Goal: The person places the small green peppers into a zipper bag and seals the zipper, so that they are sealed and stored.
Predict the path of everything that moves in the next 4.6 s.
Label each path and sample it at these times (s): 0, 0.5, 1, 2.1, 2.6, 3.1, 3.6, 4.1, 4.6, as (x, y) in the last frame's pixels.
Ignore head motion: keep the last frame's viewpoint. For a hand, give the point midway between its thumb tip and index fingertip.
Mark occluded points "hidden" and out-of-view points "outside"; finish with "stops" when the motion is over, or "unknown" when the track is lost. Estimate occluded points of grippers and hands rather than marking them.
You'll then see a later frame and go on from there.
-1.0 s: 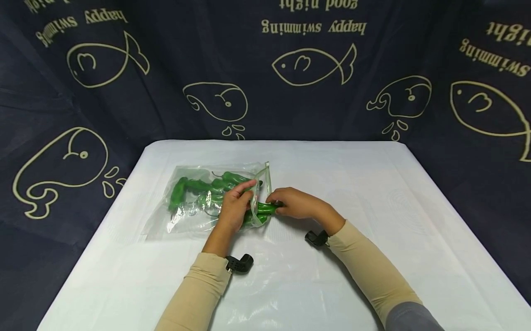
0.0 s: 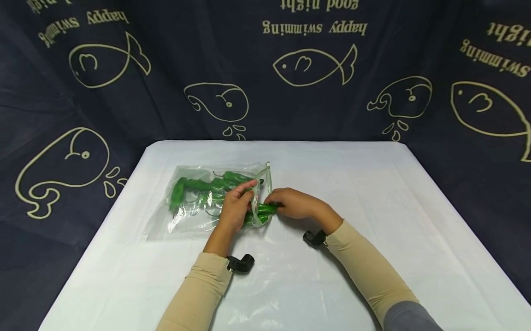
right hand: (270, 209) (271, 209) (269, 210) (268, 210) (265, 209) (265, 208) (265, 208) (264, 199) (271, 171)

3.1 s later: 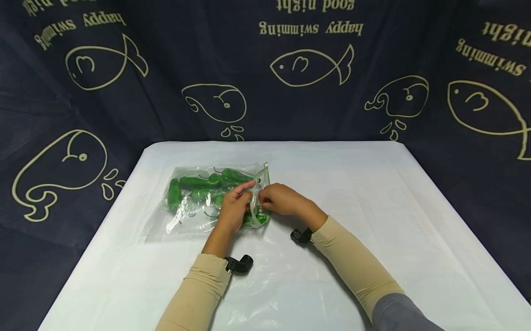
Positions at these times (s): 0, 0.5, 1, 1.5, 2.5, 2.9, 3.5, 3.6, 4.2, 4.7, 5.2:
left hand: (254, 187) (254, 188) (254, 188) (254, 187) (272, 216) (276, 228) (263, 199) (259, 186) (265, 160) (266, 163) (265, 164)
right hand: (263, 209) (263, 208) (262, 200) (269, 171) stops

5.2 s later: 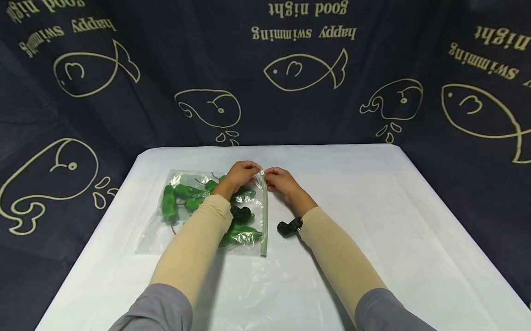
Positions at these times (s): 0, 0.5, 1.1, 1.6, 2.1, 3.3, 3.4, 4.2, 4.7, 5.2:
right hand: (263, 175) (262, 173) (261, 173) (261, 175) (261, 176) (262, 179) (261, 180) (262, 184) stops

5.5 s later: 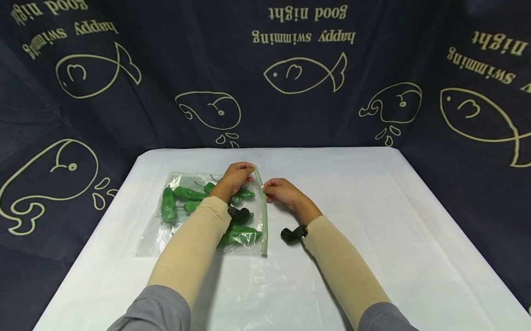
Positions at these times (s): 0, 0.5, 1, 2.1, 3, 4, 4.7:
right hand: (263, 191) (263, 193) (264, 195) (264, 202) (265, 210) (268, 216) (270, 222)

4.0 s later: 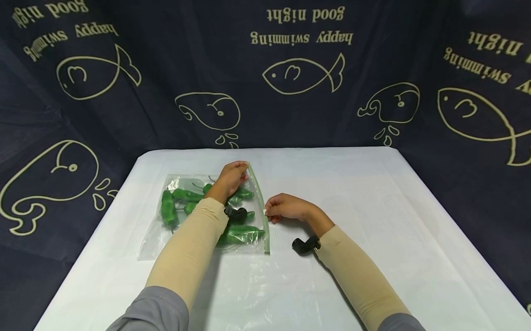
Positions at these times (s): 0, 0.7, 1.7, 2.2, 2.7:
right hand: (267, 216) (269, 221) (272, 229) (273, 235) (275, 241)

